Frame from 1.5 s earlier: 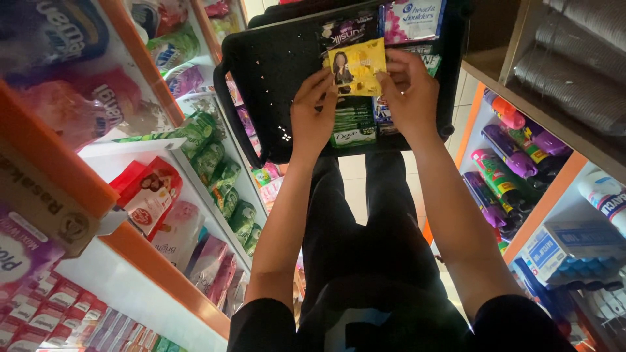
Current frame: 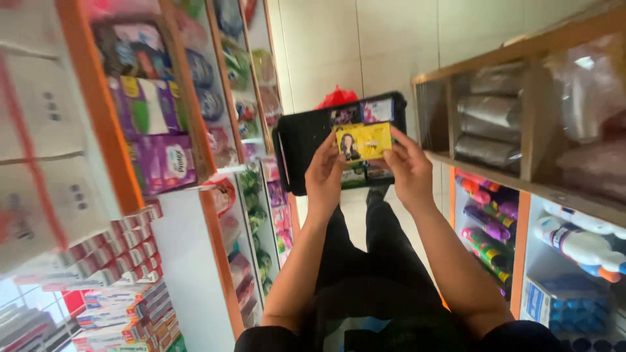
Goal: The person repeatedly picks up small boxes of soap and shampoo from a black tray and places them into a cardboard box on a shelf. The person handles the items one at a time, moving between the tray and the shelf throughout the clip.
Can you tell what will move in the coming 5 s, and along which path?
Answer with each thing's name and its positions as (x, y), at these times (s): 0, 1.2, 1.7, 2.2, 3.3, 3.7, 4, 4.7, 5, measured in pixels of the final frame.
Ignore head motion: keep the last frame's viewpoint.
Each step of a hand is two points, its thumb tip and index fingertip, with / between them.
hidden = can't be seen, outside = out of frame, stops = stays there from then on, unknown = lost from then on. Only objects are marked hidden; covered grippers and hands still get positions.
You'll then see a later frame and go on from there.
yellow Sunsilk shampoo sachet: (364, 142) (380, 171) (414, 196) (476, 269) outside outside outside outside outside
left hand: (341, 158)/(332, 135) (343, 201)/(345, 161) (378, 221)/(393, 184) (454, 301)/(476, 274) outside outside outside outside outside
right hand: (387, 153)/(392, 129) (411, 224)/(432, 187) (446, 263)/(477, 232) outside/(550, 335) outside outside outside outside outside

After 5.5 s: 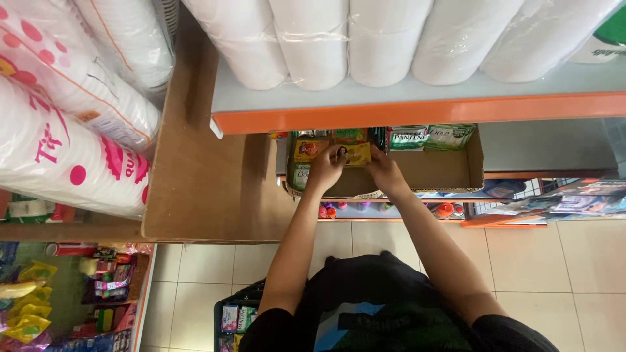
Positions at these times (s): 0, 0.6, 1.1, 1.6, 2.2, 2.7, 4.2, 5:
left hand: (348, 156)/(343, 145) (353, 167)/(346, 148) (338, 206)/(329, 186) (330, 266)/(317, 251) outside/(284, 351) outside outside outside
right hand: (361, 163)/(368, 144) (360, 172)/(365, 149) (390, 194)/(384, 167) (386, 222)/(372, 201) (345, 290)/(326, 273) outside outside (222, 343)/(221, 336)

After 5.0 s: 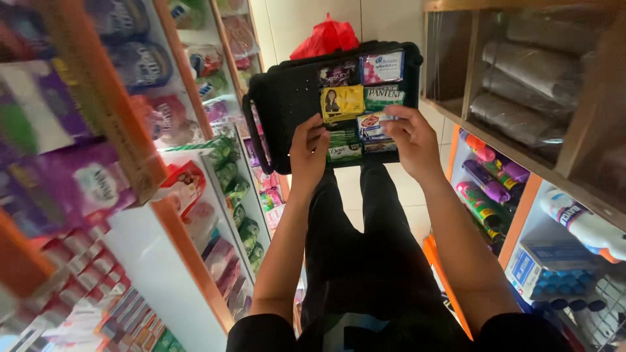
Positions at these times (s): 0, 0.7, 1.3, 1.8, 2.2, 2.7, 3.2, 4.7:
yellow Sunsilk shampoo sachet: (342, 102) (344, 99) (349, 101) (359, 128) (382, 187) (406, 277) (398, 291) outside
left hand: (325, 135)/(318, 117) (330, 113)/(322, 94) (335, 113)/(326, 95) (332, 144)/(325, 121) (345, 215)/(335, 182) (356, 331)/(349, 293) (337, 323)/(335, 294) outside
right hand: (388, 124)/(389, 109) (368, 107)/(367, 92) (365, 108)/(370, 90) (382, 147)/(392, 117) (421, 218)/(436, 176) (464, 301)/(487, 256) (447, 326)/(474, 280) outside

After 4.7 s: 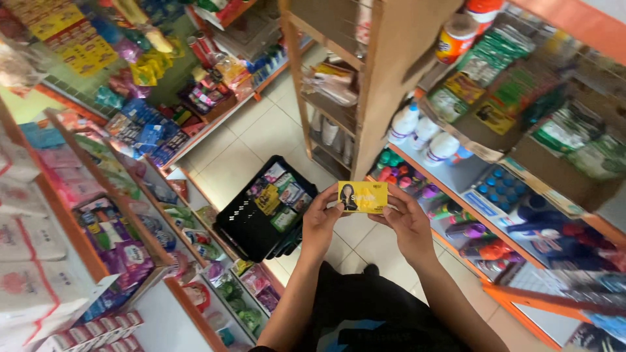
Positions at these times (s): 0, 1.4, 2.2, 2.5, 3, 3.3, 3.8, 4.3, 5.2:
yellow Sunsilk shampoo sachet: (363, 197) (460, 150) (484, 130) (484, 123) (485, 121) (490, 118) stops
left hand: (339, 204)/(335, 185) (445, 132)/(452, 114) (473, 112)/(480, 101) (484, 111)/(485, 101) (493, 114)/(492, 106) (500, 110)/(499, 99) (451, 123)/(457, 107) (414, 149)/(411, 135) (280, 202)/(277, 188)
right hand: (388, 210)/(391, 186) (489, 159)/(504, 144) (510, 137)/(526, 127) (502, 133)/(518, 116) (499, 122)/(524, 110) (505, 120)/(528, 109) (517, 150)/(538, 126) (495, 161)/(504, 135) (367, 183)/(367, 157)

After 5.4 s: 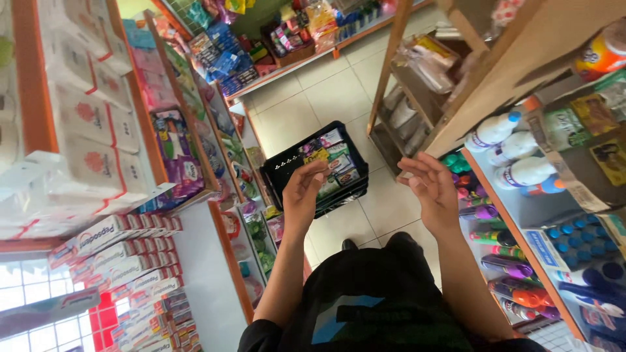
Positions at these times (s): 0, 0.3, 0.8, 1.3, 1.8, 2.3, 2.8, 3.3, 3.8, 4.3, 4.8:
yellow Sunsilk shampoo sachet: (316, 157) (316, 157) (316, 157) (316, 157) (316, 157) (316, 157) (316, 157) (317, 157) (320, 158) (319, 154) (310, 142)
left hand: (319, 176)/(320, 163) (302, 171)/(300, 158) (293, 146)/(290, 135) (297, 137)/(290, 129) (281, 135)/(273, 127) (285, 147)/(283, 142) (298, 160)/(297, 157) (307, 163)/(305, 160) (307, 163)/(308, 159) (306, 162)/(304, 158) (297, 151)/(288, 143)
right hand: (414, 180)/(423, 154) (386, 168)/(392, 143) (371, 125)/(368, 103) (364, 104)/(357, 88) (341, 104)/(338, 91) (328, 120)/(326, 113) (327, 138)/(327, 134) (326, 151)/(326, 146) (329, 150)/(327, 148) (326, 147)/(327, 142) (321, 134)/(320, 127)

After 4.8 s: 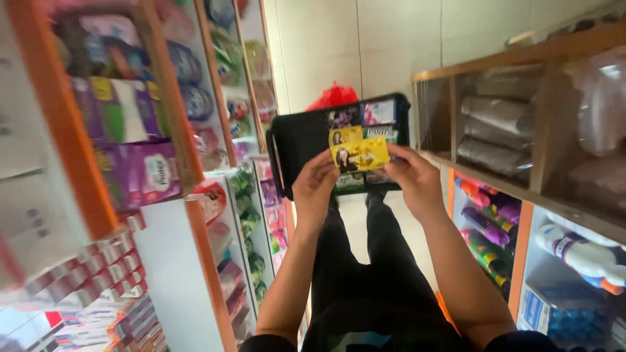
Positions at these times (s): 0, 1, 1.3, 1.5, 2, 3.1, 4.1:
yellow Sunsilk shampoo sachet: (360, 154) (374, 205) (376, 218) (385, 226) (433, 275) outside outside
left hand: (338, 173)/(328, 152) (333, 254)/(325, 213) (331, 262)/(329, 219) (340, 269)/(346, 226) (387, 314)/(405, 276) outside outside
right hand: (387, 167)/(389, 148) (422, 260)/(435, 210) (416, 284)/(436, 237) (418, 295)/(444, 250) outside/(500, 321) outside outside

